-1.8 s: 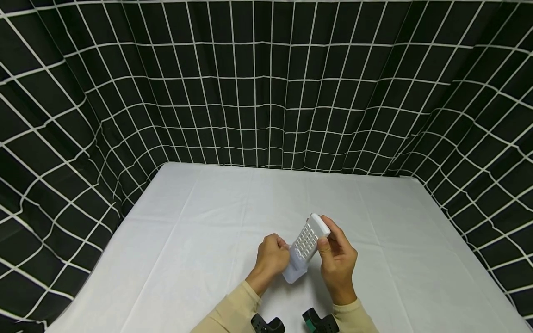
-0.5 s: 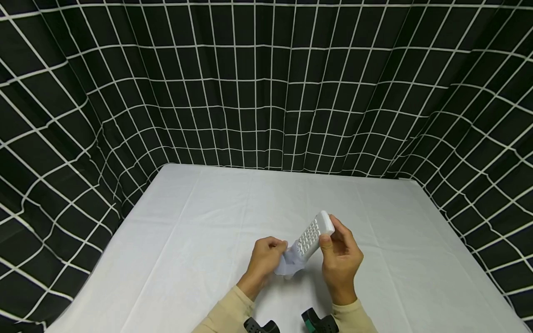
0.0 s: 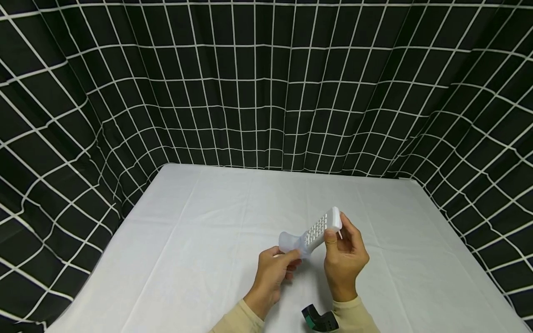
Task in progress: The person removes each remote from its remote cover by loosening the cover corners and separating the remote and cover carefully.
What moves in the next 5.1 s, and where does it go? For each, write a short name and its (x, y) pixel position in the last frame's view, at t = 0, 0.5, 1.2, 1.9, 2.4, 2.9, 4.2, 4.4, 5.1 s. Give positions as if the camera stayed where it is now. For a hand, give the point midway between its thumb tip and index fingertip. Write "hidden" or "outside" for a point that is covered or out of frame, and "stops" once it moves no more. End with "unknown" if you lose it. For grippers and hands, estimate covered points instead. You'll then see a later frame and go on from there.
white remote control: (316, 232) (314, 231) (311, 231) (306, 232) (309, 231) (311, 232) (307, 243) stops
translucent silicone remote cover: (292, 244) (289, 237) (284, 233) (277, 231) (275, 230) (274, 230) (285, 260) stops
left hand: (304, 252) (303, 249) (293, 249) (282, 245) (276, 243) (274, 244) (301, 239) (301, 241) (291, 238)
right hand: (340, 223) (334, 225) (335, 225) (335, 228) (339, 229) (342, 230) (332, 233) stops

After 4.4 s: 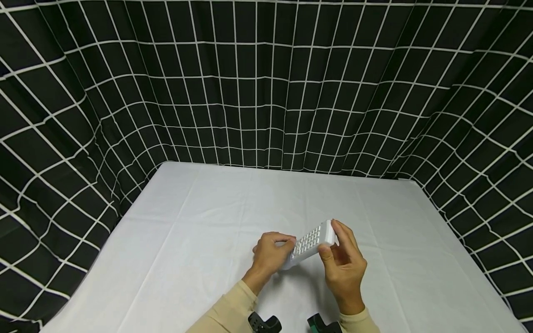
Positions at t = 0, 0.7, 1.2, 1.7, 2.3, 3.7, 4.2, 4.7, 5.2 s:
white remote control: (306, 244) (305, 243) (304, 244) (307, 242) (320, 233) hidden (325, 233) (323, 230) (318, 228)
translucent silicone remote cover: (285, 259) (283, 256) (280, 255) (282, 256) (288, 243) (292, 240) (301, 236) (292, 233) (283, 226)
left hand: (300, 241) (291, 238) (284, 240) (293, 237) (303, 248) (295, 244) (303, 250) (291, 245) (280, 238)
right hand: (331, 235) (332, 234) (333, 236) (333, 233) (349, 227) unknown

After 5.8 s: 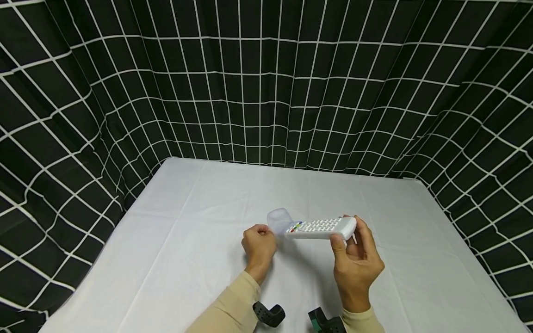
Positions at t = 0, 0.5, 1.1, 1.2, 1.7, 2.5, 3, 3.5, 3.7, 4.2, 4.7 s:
white remote control: (320, 228) (345, 221) (335, 222) (335, 222) (334, 219) (328, 219) (333, 221) (331, 217) (331, 219) (331, 221) (328, 227)
translucent silicone remote cover: (280, 222) (269, 227) (286, 233) stops
right hand: (348, 227) (377, 220) (369, 221) (369, 221) (363, 224) (357, 230) (355, 232) (350, 228) (346, 229) (348, 235) (343, 249)

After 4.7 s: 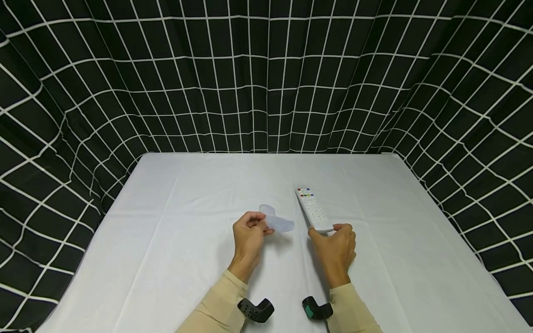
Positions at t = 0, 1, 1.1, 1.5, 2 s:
translucent silicone remote cover: (276, 220) (274, 222) (273, 222) (272, 219) (270, 207)
left hand: (272, 221) (270, 222) (270, 222) (265, 215) (265, 201)
right hand: (329, 229) (318, 239) (318, 238) (321, 231) (329, 222)

